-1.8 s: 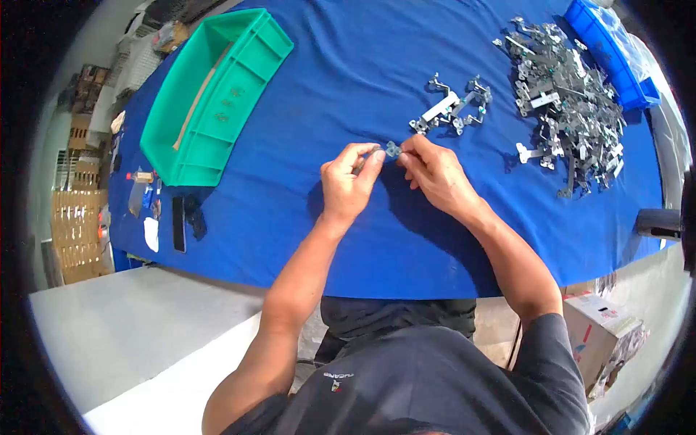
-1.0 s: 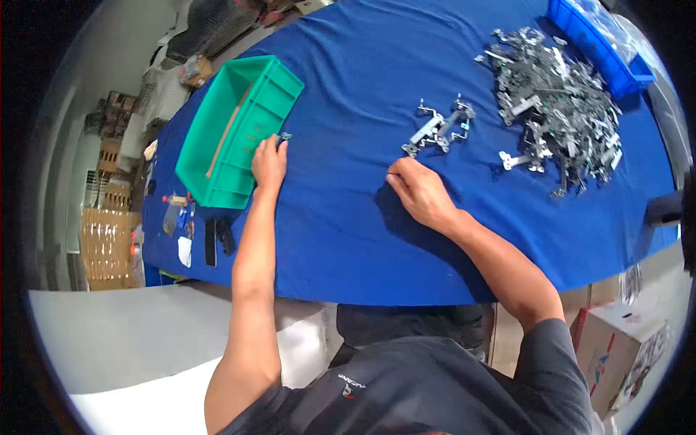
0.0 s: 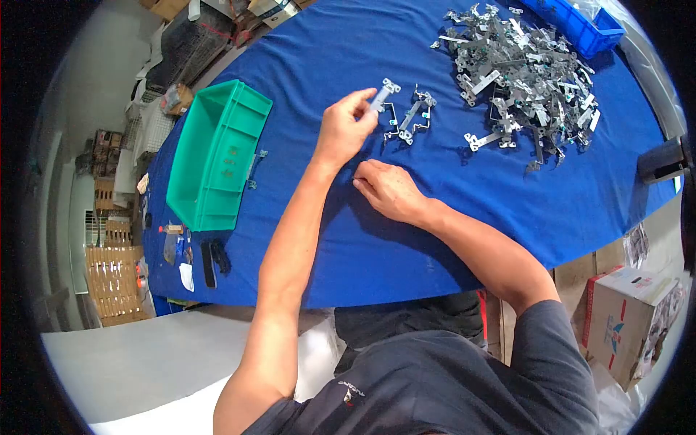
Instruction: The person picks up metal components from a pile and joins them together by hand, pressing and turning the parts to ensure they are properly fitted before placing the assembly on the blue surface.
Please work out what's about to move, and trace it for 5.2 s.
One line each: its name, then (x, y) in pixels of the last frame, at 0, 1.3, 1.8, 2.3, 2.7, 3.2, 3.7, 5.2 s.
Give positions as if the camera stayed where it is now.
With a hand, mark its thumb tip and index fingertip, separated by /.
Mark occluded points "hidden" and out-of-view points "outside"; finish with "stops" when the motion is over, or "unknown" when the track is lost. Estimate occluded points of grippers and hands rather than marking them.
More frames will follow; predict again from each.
silver metal hinge bracket: (376, 103) (341, 177) (340, 186) (349, 192) (341, 185) (349, 192) (342, 187) (335, 185)
left hand: (376, 112)/(375, 94) (332, 173)/(343, 164) (343, 181)/(344, 171) (355, 188)/(351, 181) (344, 182)/(341, 177) (355, 190)/(351, 183) (344, 183)/(343, 179) (341, 181)/(338, 178)
right hand: (357, 182)/(362, 179) (361, 170)/(361, 170) (364, 176)/(360, 172) (361, 164)/(360, 166) (362, 176)/(361, 179) (361, 167)/(358, 169) (361, 177)/(360, 180) (361, 167)/(361, 173)

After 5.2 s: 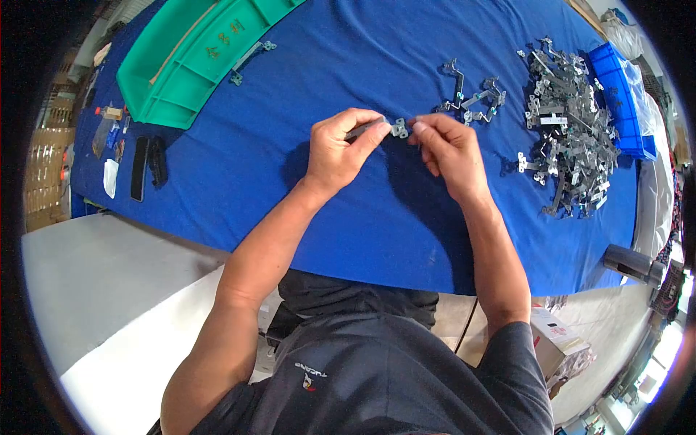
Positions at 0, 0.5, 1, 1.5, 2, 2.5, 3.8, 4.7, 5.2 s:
silver metal hinge bracket: (370, 127) (377, 137) (374, 131) (382, 143) (372, 130) (381, 143) (374, 131) stops
left hand: (387, 128)/(382, 122) (394, 137)/(391, 130) (387, 131)/(386, 123) (397, 145)/(394, 137) (388, 130)/(383, 124) (398, 144)/(395, 136) (388, 130)/(387, 123) (389, 134)/(387, 126) (393, 136)/(389, 131)
right hand: (416, 124)/(409, 130) (412, 129)/(401, 129) (408, 134)/(401, 136) (420, 122)/(408, 122) (407, 135)/(398, 138) (414, 130)/(404, 128) (407, 136)/(399, 137) (407, 135)/(399, 137) (424, 119)/(414, 123)

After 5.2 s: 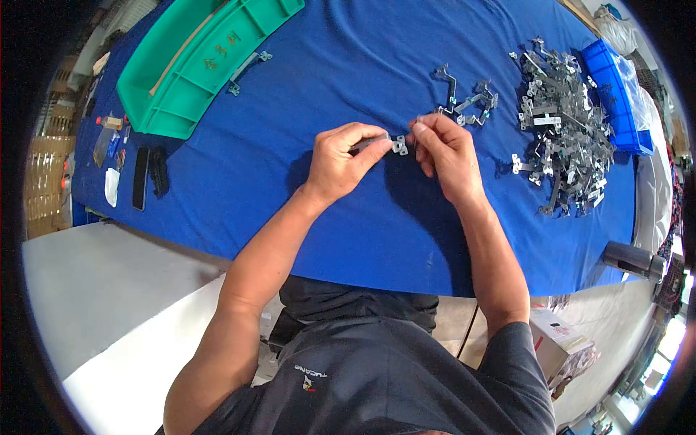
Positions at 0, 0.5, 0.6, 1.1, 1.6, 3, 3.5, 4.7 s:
left hand: (387, 143)/(383, 138) (386, 142)/(382, 135) (389, 146)/(386, 139) (382, 138)/(377, 131) (390, 147)/(386, 140) (382, 138)/(379, 132) (388, 147)/(385, 140) (377, 131)/(376, 127)
right hand: (417, 125)/(407, 129) (406, 135)/(397, 139) (405, 135)/(395, 138) (403, 139)/(395, 143) (405, 136)/(394, 136) (401, 141)/(393, 144) (421, 122)/(410, 120) (402, 142)/(396, 147)

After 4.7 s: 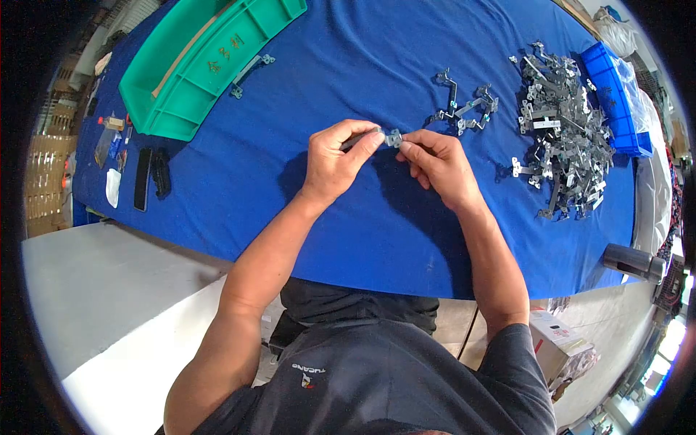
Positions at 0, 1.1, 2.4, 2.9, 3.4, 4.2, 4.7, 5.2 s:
silver metal hinge bracket: (364, 137) (368, 140) (372, 146) (366, 139) (374, 149) (369, 142) (372, 140) (375, 141)
left hand: (379, 135)/(378, 131) (382, 140)/(379, 133) (388, 146)/(385, 140) (381, 139)/(378, 134) (391, 150)/(388, 142) (382, 142)/(382, 135) (380, 141)/(379, 136) (383, 146)/(385, 139)
right hand: (403, 146)/(397, 151) (403, 145)/(396, 149) (408, 139)/(397, 138) (405, 142)/(398, 148) (407, 140)/(397, 142) (404, 147)/(396, 147) (415, 134)/(408, 139) (410, 141)/(395, 136)

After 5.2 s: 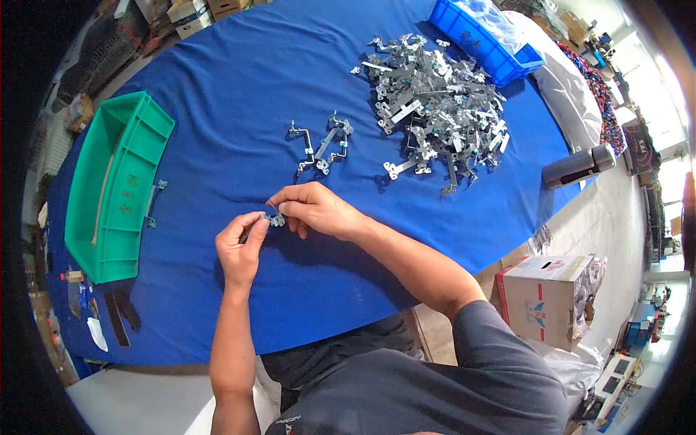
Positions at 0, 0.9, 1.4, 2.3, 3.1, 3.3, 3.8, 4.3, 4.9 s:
right hand: (279, 208)/(269, 208) (277, 207)/(274, 214) (278, 210)/(277, 214) (280, 195)/(281, 201) (277, 210)/(276, 213) stops

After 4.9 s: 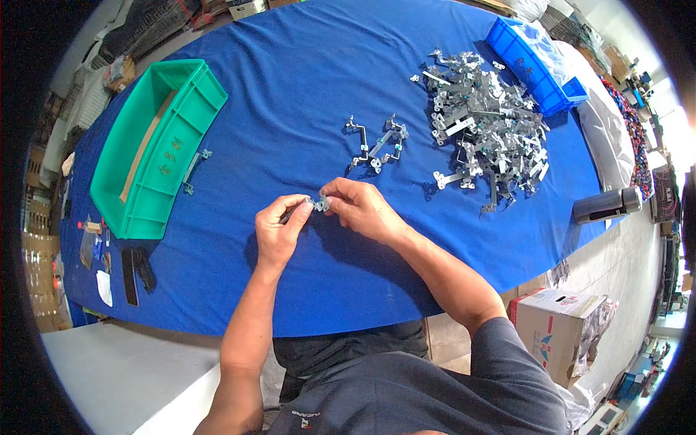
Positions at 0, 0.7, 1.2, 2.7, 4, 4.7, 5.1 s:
left hand: (308, 205)/(307, 198) (301, 202)/(301, 197) (312, 208)/(311, 201) (318, 214)/(318, 208) (300, 202)/(300, 196) (307, 205)/(306, 200) (306, 202)/(305, 197)
right hand: (328, 199)/(323, 200) (328, 198)/(325, 203) (330, 195)/(322, 197) (332, 186)/(329, 192) (327, 203)/(324, 206) stops

